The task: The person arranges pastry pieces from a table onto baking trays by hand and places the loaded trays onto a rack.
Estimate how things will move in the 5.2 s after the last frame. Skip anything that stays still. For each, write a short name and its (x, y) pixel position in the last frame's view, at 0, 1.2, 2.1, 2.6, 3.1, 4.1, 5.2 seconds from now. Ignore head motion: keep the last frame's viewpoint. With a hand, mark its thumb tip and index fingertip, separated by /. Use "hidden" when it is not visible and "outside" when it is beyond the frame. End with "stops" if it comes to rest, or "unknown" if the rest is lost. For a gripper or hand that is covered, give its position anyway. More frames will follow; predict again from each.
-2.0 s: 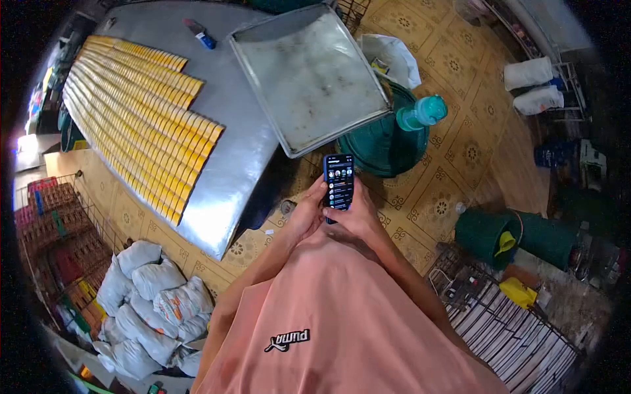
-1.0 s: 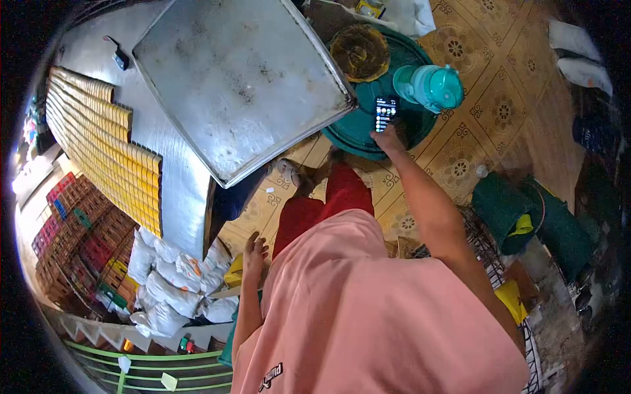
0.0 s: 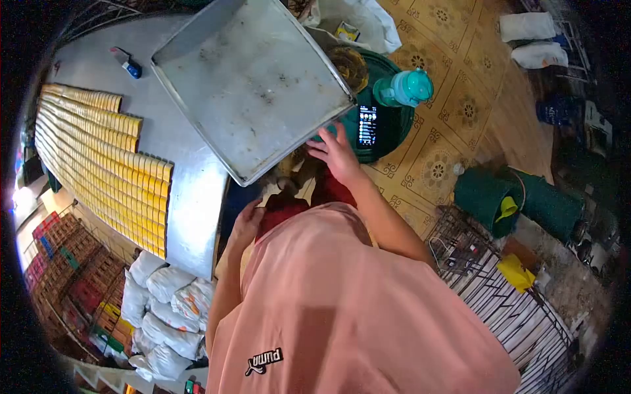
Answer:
bunch of yellow pastry pieces: hidden hidden hidden hidden (150, 171) (142, 167) (176, 153)
left hand: (262, 209)/(260, 200) (268, 214)/(263, 203) (260, 220)/(257, 211) (203, 217)/(215, 209) (148, 198)/(153, 184) (129, 159)/(132, 153) (170, 147)/(173, 138)
right hand: (319, 133)/(327, 121) (305, 175)/(302, 172) (292, 193)/(291, 184) (220, 202)/(221, 192) (176, 208)/(178, 198) (152, 170)/(148, 156) (178, 130)/(175, 123)

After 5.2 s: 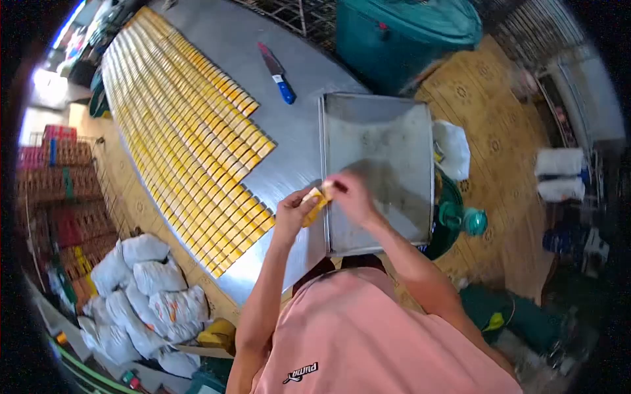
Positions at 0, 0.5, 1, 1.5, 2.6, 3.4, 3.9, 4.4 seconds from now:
bunch of yellow pastry pieces: (314, 205) (339, 142) (349, 139) (365, 137) (407, 120) hidden hidden hidden
bunch of yellow pastry pieces: hidden hidden hidden hidden hidden (253, 210) (258, 215) (312, 171)
yellow pastry piece with red filling: hidden hidden (360, 122) (354, 108) stops
yellow pastry piece with red filling: hidden hidden hidden (374, 125) (370, 109) stops
left hand: (315, 198)/(313, 189) (339, 138)/(332, 131) (351, 129)/(344, 126) (368, 128)/(359, 127) (403, 115)/(398, 110) (237, 189)/(240, 187) (255, 216)/(256, 199) (313, 163)/(309, 161)
right hand: (330, 189)/(329, 181) (345, 107)/(341, 96) (365, 112)/(361, 108) (377, 121)/(371, 114) (426, 103)/(423, 99) (274, 212)/(271, 202) (271, 224)/(274, 218) (353, 131)/(352, 122)

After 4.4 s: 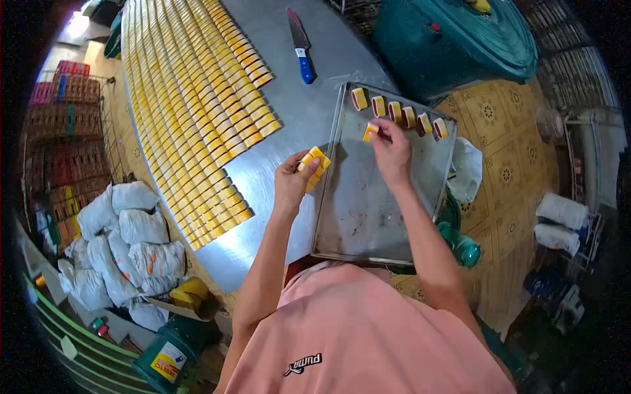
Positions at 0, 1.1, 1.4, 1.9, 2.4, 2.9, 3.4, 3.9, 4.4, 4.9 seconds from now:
bunch of yellow pastry pieces: (314, 167) (368, 160) (392, 166) (415, 166) hidden hidden hidden hidden hidden hidden
bunch of yellow pastry pieces: hidden hidden hidden hidden hidden (229, 199) (233, 212) (319, 189) (353, 188) (372, 190)
yellow pastry piece with red filling: (371, 132) (355, 125) stops
yellow pastry piece with red filling: hidden hidden hidden hidden hidden hidden hidden (367, 160) (351, 150) (351, 150)
left hand: (318, 159)/(314, 154) (372, 157)/(363, 149) (397, 162)/(389, 150) (415, 163)/(409, 155) (351, 160)/(348, 151) (217, 176)/(220, 174) (232, 213)/(232, 199) (321, 187)/(318, 178) (360, 182)/(350, 167) (379, 189)/(373, 175)
right hand: (371, 134)/(372, 123) (393, 134)/(390, 123) (411, 156)/(409, 148) (438, 158)/(437, 148) (407, 182)/(405, 172) (239, 206)/(239, 197) (248, 216)/(250, 209) (365, 165)/(365, 153) (376, 174)/(374, 164) (391, 180)/(387, 170)

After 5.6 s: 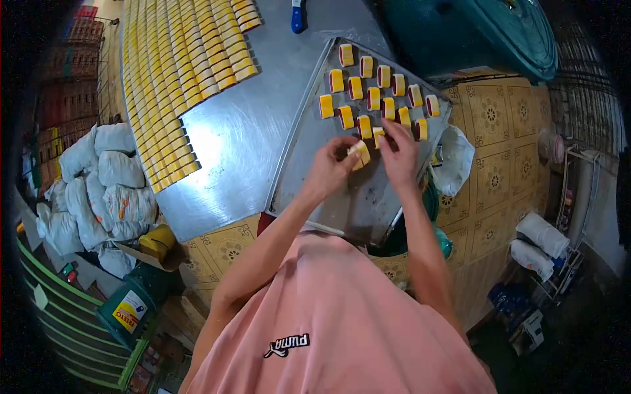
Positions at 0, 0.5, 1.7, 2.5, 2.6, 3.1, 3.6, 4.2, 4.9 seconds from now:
bunch of yellow pastry pieces: hidden hidden (183, 158) (277, 176) (291, 173) (316, 172) (335, 176) (371, 197) hidden
left hand: (359, 156)/(356, 145) (403, 148)/(400, 138) (170, 151)/(176, 141) (280, 174)/(282, 161) (293, 172)/(295, 159) (319, 174)/(314, 156) (340, 183)/(334, 161) (369, 195)/(370, 177) (253, 167)/(253, 159)
right hand: (383, 137)/(385, 122) (413, 155)/(414, 145) (193, 175)/(198, 166) (315, 143)/(312, 129) (314, 141)/(312, 123) (334, 149)/(335, 134) (351, 168)/(350, 155) (378, 196)/(379, 183) (307, 196)/(307, 188)

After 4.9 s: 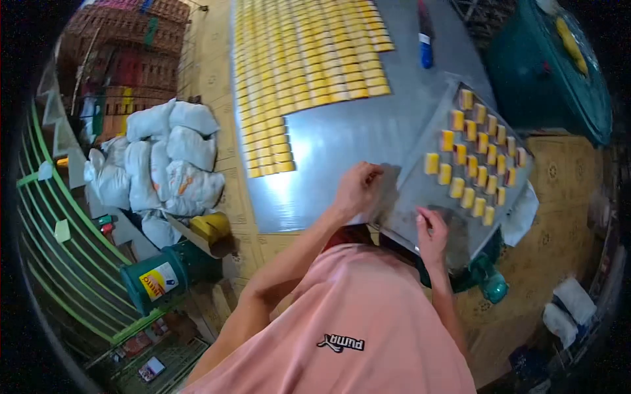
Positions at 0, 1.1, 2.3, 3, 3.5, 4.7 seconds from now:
bunch of yellow pastry pieces: (281, 148) (279, 167) (417, 233) (427, 234) (467, 244) hidden
left hand: (379, 179)/(379, 171) (271, 171)/(282, 161) (422, 231)/(423, 216) (430, 230)/(427, 217) (467, 239)/(465, 226) (258, 144)/(272, 131)
right hand: (420, 216)/(420, 209) (291, 178)/(295, 170) (432, 222)/(433, 209) (458, 224)/(460, 212) (484, 241)/(486, 233) (269, 168)/(274, 159)

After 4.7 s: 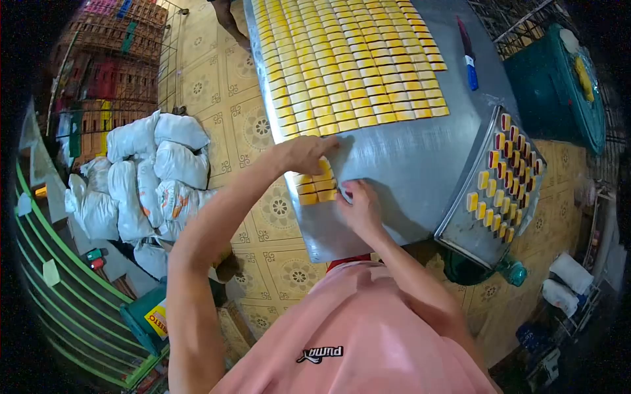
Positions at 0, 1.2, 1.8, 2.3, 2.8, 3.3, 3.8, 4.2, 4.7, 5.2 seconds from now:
metal baking tray: (495, 189) (495, 189) (495, 189) (495, 189) (495, 189) (499, 193) (481, 207) (442, 196) (456, 212) (387, 242)
bunch of yellow pastry pieces: (324, 179) (451, 258) (452, 255) (468, 259) (496, 258) hidden hidden hidden hidden hidden
left hand: (319, 166)/(332, 151) (458, 257)/(455, 243) (457, 255)/(451, 242) (472, 260)/(468, 250) (496, 258)/(496, 246) (451, 231)/(453, 216) (419, 214)/(427, 202) (368, 183)/(372, 176) (407, 215)/(398, 219) (300, 293)/(306, 265)
right hand: (336, 195)/(340, 184) (467, 250)/(468, 241) (476, 241)/(477, 232) (486, 247)/(486, 239) (503, 256)/(505, 250) (498, 252)/(501, 245) (475, 272)/(476, 265) (418, 271)/(424, 264) (460, 276)/(460, 271) (425, 323)/(433, 311)

